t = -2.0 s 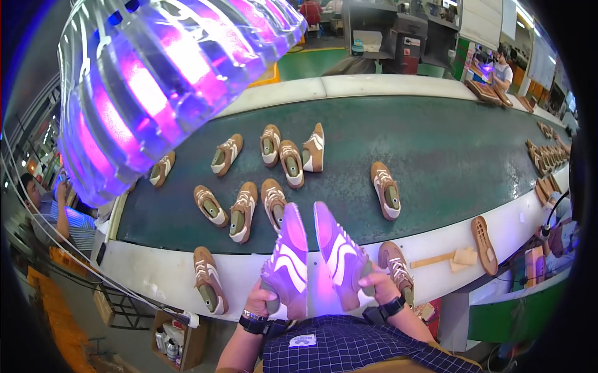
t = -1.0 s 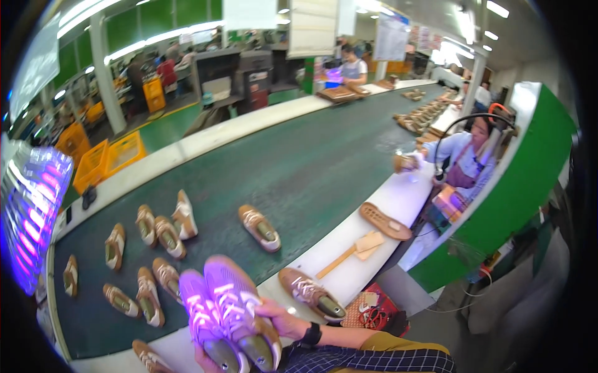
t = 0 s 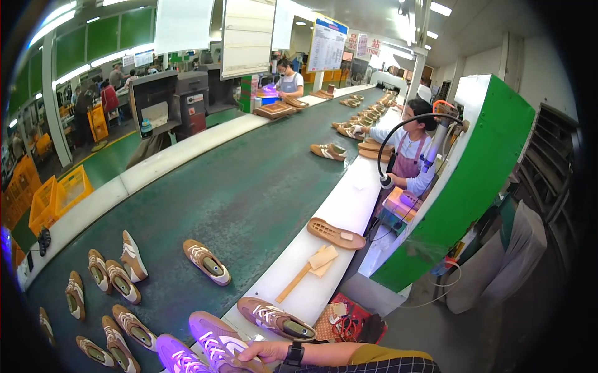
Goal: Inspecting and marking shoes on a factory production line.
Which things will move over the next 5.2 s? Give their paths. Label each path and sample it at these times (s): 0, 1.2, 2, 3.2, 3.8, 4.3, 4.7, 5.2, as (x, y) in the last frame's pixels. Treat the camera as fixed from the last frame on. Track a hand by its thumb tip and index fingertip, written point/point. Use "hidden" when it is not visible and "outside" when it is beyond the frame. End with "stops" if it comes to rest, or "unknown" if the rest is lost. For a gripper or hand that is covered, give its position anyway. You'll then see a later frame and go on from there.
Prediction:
brown sneaker with white stripe: (179, 357) (160, 369) outside outside outside outside stops
brown sneaker with white stripe: (222, 343) (222, 324) (220, 330) (227, 327) (229, 339) (232, 343) (233, 343) (224, 352)
left hand: (196, 325)/(195, 305) outside/(166, 359) outside/(161, 368) outside/(164, 370) outside outside outside unknown
right hand: (243, 356)/(229, 356) (231, 322)/(220, 319) (224, 326)/(215, 321) (229, 330)/(223, 320) (230, 329)/(219, 327) (234, 330)/(224, 329) (235, 330)/(223, 330) (232, 342)/(222, 345)

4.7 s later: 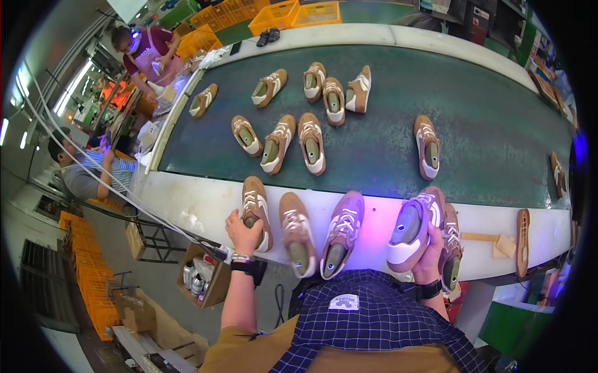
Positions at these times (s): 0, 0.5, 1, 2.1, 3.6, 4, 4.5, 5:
brown sneaker with white stripe: (415, 229) (406, 229) (411, 217) (432, 203) (434, 206) stops
brown sneaker with white stripe: (256, 213) (244, 210) (351, 197) (361, 191) (350, 194) (348, 192) (352, 191) (353, 191)
left hand: (258, 222)/(245, 212) (233, 227)/(237, 212) (328, 237)/(333, 195) (345, 194)/(358, 184) (340, 195)/(345, 186) stops
right hand: (432, 223)/(419, 212) (419, 229)/(406, 221) (426, 225)/(398, 215) (445, 208)/(434, 191) (441, 210)/(432, 200) stops

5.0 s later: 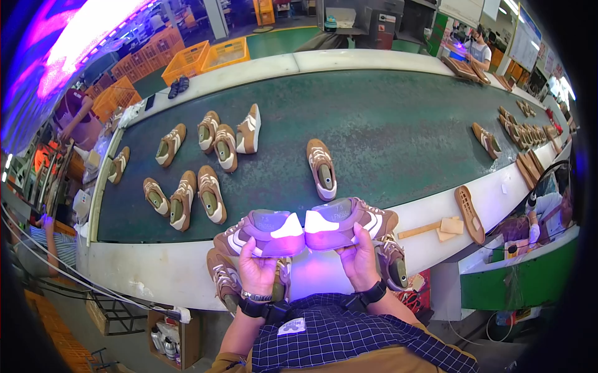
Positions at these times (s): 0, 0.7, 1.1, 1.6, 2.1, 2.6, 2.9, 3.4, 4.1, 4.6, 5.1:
brown sneaker with white stripe: (349, 224) (357, 222) (351, 239) (334, 180) (298, 121) stops
brown sneaker with white stripe: (261, 234) (255, 236) (251, 204) (251, 184) stops
brown sneaker with white stripe: (281, 282) (281, 282) (281, 282) (281, 282) (281, 282) (280, 256) (294, 239) (294, 245) (291, 233) (303, 239) (300, 246)
brown sneaker with white stripe: (321, 169) (321, 169) (321, 169) (321, 169) (321, 164) (340, 205) (342, 230) (345, 241) (351, 245) (360, 242) (356, 244)
left hand: (251, 238)/(255, 228) (253, 241)/(254, 229) (238, 205)/(255, 196) (246, 242)/(246, 240) (266, 278)/(257, 269) (276, 281)/(268, 252) (292, 274)/(275, 235) (283, 283)/(274, 238) (294, 275)/(273, 240) (301, 272)/(289, 251) (293, 281)/(280, 241)
right hand: (359, 225)/(349, 217) (361, 227)/(353, 218) (364, 241)/(349, 235) (338, 176)/(322, 173) (312, 175)/(327, 170) (349, 226)/(336, 208) (358, 258)/(343, 231) (365, 263)/(351, 236) (367, 267)/(359, 240) (378, 263)/(369, 238) (383, 271)/(365, 238)

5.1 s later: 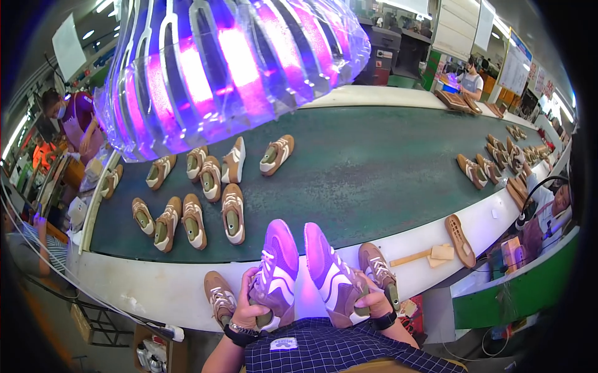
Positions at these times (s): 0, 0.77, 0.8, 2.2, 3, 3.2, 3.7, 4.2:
brown sneaker with white stripe: (277, 275) (282, 278) (282, 277) (281, 281) (278, 291) (284, 288) (307, 293) (303, 296)
brown sneaker with white stripe: (332, 275) (345, 281) (348, 280) hidden (356, 265) stops
left hand: (268, 308)/(259, 269) (266, 313)/(266, 271) (266, 313)/(267, 271) (262, 303)/(280, 278) (264, 268)/(274, 242) (271, 269)/(279, 236) (306, 306)/(332, 260) (304, 302)/(324, 263)
right hand: (362, 302)/(345, 271) (364, 278)/(362, 271) (367, 271)/(364, 267) (311, 229)/(300, 224) (296, 266)/(286, 269) (293, 273)/(276, 278) (287, 295)/(277, 311) (280, 307)/(268, 320)

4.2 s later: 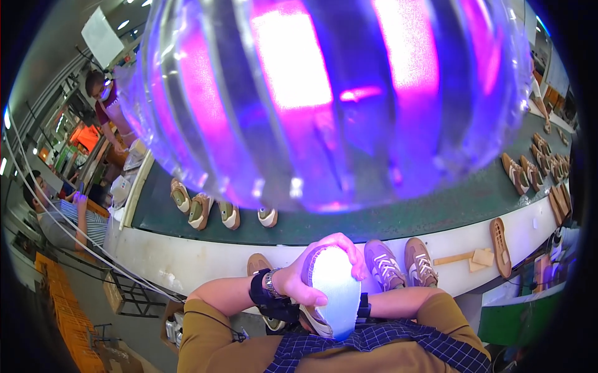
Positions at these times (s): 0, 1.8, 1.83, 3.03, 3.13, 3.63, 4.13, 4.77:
brown sneaker with white stripe: (331, 290) (344, 266) (344, 266) (346, 285) (347, 287) (345, 286) (345, 283) (348, 281)
thin silver marking pen: hidden hidden hidden (408, 216) (408, 212) (399, 206) (401, 205) (404, 204)
left hand: (324, 303)/(354, 262) (346, 305)/(316, 252) (346, 307)/(316, 253) (317, 324)/(337, 272) (318, 326)/(336, 274) (317, 326)/(333, 272) (320, 321)/(336, 269) (318, 321)/(336, 267)
right hand: (308, 296)/(293, 308) (367, 253)/(338, 251) (367, 255)/(338, 252) (384, 223)/(374, 225) (388, 217)/(379, 225) (378, 216)/(372, 226) (379, 213)/(373, 223) (381, 210)/(375, 220)

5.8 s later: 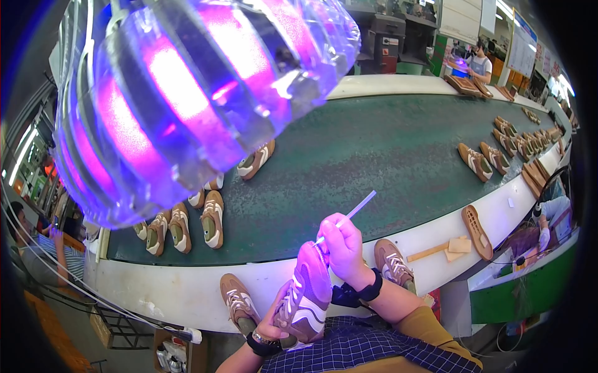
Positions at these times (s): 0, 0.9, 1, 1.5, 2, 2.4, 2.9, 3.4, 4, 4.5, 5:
thin silver marking pen: (349, 216) (352, 216) (353, 217) (355, 218) (356, 218) (359, 220) (361, 226) (362, 231) stops
left hand: (284, 334)/(295, 279) (288, 331)/(298, 280) (290, 332)/(300, 280) (290, 331)/(300, 279) (291, 329)/(301, 279) (292, 328)/(300, 281) stops

